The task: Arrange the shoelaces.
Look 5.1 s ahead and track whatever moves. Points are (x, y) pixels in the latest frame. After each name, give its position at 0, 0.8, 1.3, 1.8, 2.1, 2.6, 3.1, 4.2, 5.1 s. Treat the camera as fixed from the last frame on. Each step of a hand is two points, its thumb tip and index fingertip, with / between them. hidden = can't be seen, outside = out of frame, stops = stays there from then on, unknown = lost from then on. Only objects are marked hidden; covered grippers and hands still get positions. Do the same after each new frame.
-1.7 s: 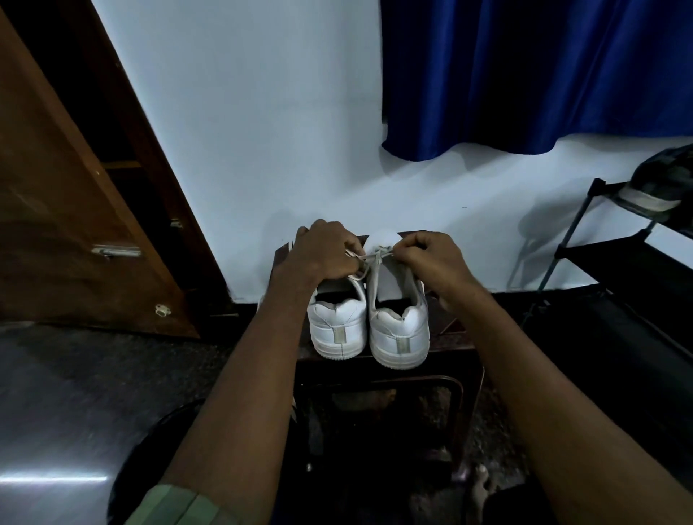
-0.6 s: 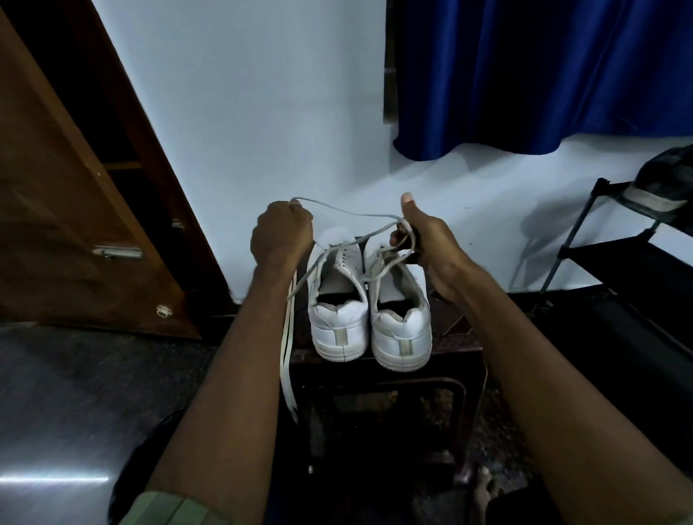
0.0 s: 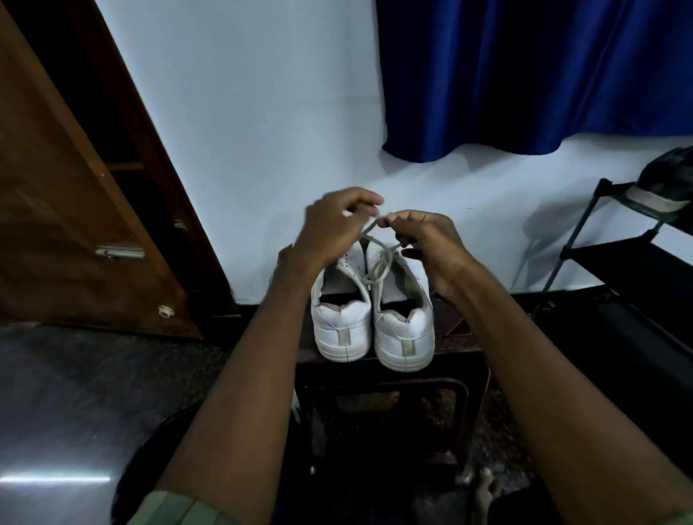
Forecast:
white shoelace: (379, 240) (400, 227) (408, 245) (391, 244) (398, 240) (368, 233) (395, 239) (413, 241) (379, 225)
left hand: (363, 214)/(378, 205) (389, 214)/(381, 241) (378, 204)/(374, 231) (385, 208)/(381, 230) (357, 186)/(368, 210) (375, 223)/(390, 219) (386, 239)/(392, 235) (412, 261)/(413, 248) (369, 180)/(368, 176)
right hand: (387, 219)/(381, 229) (389, 238)/(386, 219) (435, 204)/(426, 210) (396, 220)/(397, 227) (437, 208)/(441, 202) (393, 266)/(403, 273) (412, 269)/(407, 266) (418, 267)/(411, 262) (427, 270)/(422, 273)

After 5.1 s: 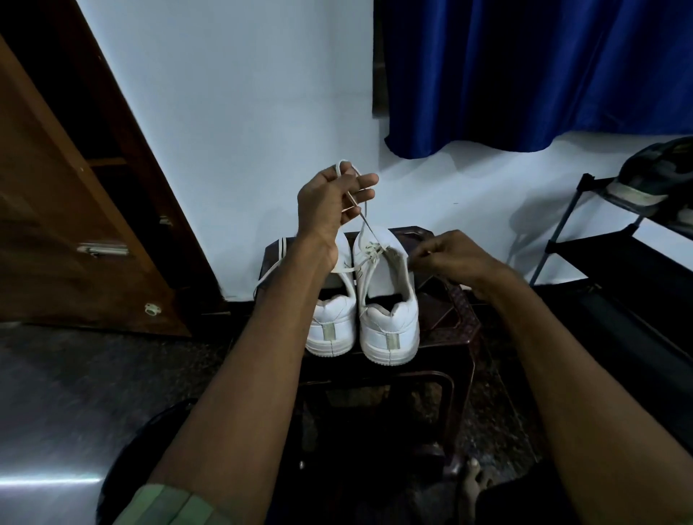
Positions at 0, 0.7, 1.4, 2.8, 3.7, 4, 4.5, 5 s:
white shoelace: (364, 220) (378, 239) (399, 246) (388, 246) (392, 246) (397, 250) (394, 224) (390, 239)
left hand: (353, 174)/(352, 170) (371, 198)/(366, 214) (380, 251)/(385, 234) (372, 220)/(377, 223) (383, 213)/(381, 244) (374, 215)/(374, 243) (372, 213)/(381, 221) (379, 242)/(383, 236)
right hand: (412, 265)/(408, 267) (412, 247)/(414, 254) (417, 252)/(416, 257) (378, 236)/(379, 212) (393, 229)/(394, 197) (423, 206)/(413, 216) (385, 263)/(398, 265) (403, 267)/(400, 262)

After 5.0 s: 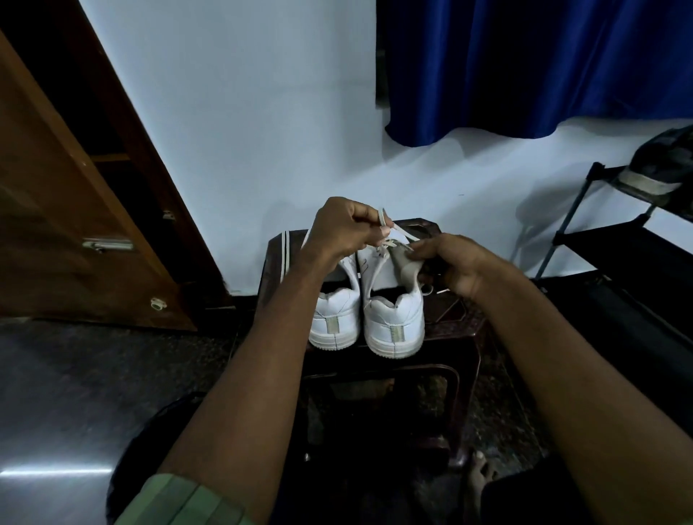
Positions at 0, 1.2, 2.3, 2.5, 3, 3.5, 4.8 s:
white shoelace: (394, 231) (406, 237) (414, 247) (406, 246) (418, 260) (422, 265) (406, 249)
left hand: (383, 234)/(387, 228) (400, 245)/(402, 235) (376, 191)/(374, 218) (389, 200)/(380, 215) (399, 262)/(407, 233) (390, 255)/(393, 241) (384, 248)/(398, 227)
right hand: (407, 260)/(405, 254) (409, 255)/(410, 250) (436, 226)/(458, 236) (417, 256)/(423, 263) (419, 248)/(423, 254) (435, 294)/(433, 302) (411, 255)/(412, 259)

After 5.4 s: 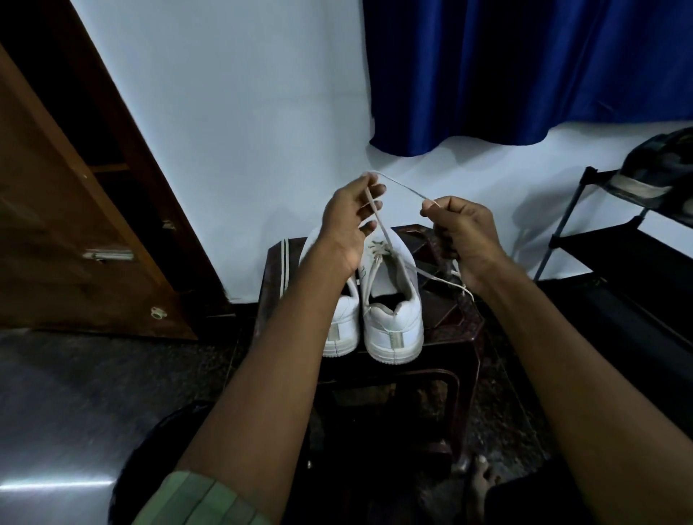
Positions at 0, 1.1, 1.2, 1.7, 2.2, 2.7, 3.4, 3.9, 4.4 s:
white shoelace: (388, 233) (420, 242) (423, 240) (398, 247) (374, 250) (377, 249) (370, 252) (369, 250) (360, 246)
left hand: (372, 179)/(380, 183) (368, 191)/(366, 215) (369, 194)/(368, 215) (390, 220)/(382, 214) (360, 267)/(357, 263) (354, 258)/(359, 259) (356, 256)/(358, 259) (349, 263)/(357, 263) (336, 234)/(346, 242)
right hand: (426, 204)/(427, 217) (469, 200)/(469, 192) (447, 211)/(442, 208) (392, 223)/(388, 223) (381, 251)/(379, 247) (384, 250)/(387, 248) (384, 265)/(376, 260) (371, 263)/(379, 259) (375, 263)/(373, 252)

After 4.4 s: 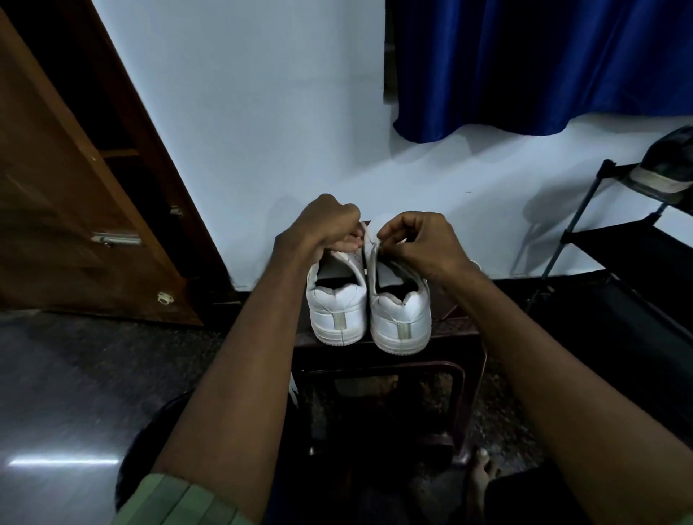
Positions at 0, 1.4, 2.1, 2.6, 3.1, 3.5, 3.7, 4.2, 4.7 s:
white shoelace: (369, 235) (393, 235) (369, 239) (383, 238) (403, 219) (399, 198) (393, 215) (417, 205) (401, 230)
left hand: (345, 222)/(355, 230) (340, 140)/(334, 183) (341, 161)/(322, 188) (363, 210)/(350, 224) (407, 187)/(417, 210) (348, 181)/(353, 194) (384, 180)/(373, 181) (440, 212)/(409, 244) (374, 200)/(376, 214)
right hand: (384, 253)/(382, 241) (413, 199)/(420, 223) (382, 256)/(378, 224) (405, 243)/(423, 268) (415, 190)/(411, 203) (432, 195)/(429, 211) (427, 195)/(418, 205) (447, 174)/(456, 169) (432, 209)/(437, 216)

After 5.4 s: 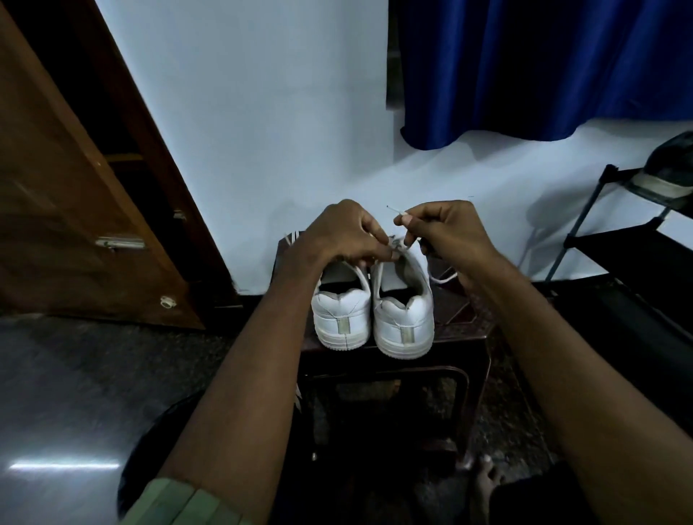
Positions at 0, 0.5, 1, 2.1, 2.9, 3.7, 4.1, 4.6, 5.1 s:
white shoelace: (409, 236) (386, 243) (378, 248) (386, 236) (376, 240) (370, 246) (369, 261) (383, 251) (397, 241)
left hand: (396, 254)/(385, 247) (359, 261)/(373, 251) (358, 258)/(375, 251) (354, 193)/(361, 196) (362, 162)/(339, 192) (357, 232)/(331, 219) (349, 277)/(364, 265) (373, 251)/(373, 258) (386, 189)/(375, 221)
right hand: (405, 219)/(399, 224) (400, 242)/(395, 241) (384, 249)/(382, 252) (420, 206)/(421, 221) (390, 230)/(388, 225) (389, 265)/(379, 243) (391, 264)/(385, 241) (402, 265)/(399, 245) (451, 185)/(464, 199)

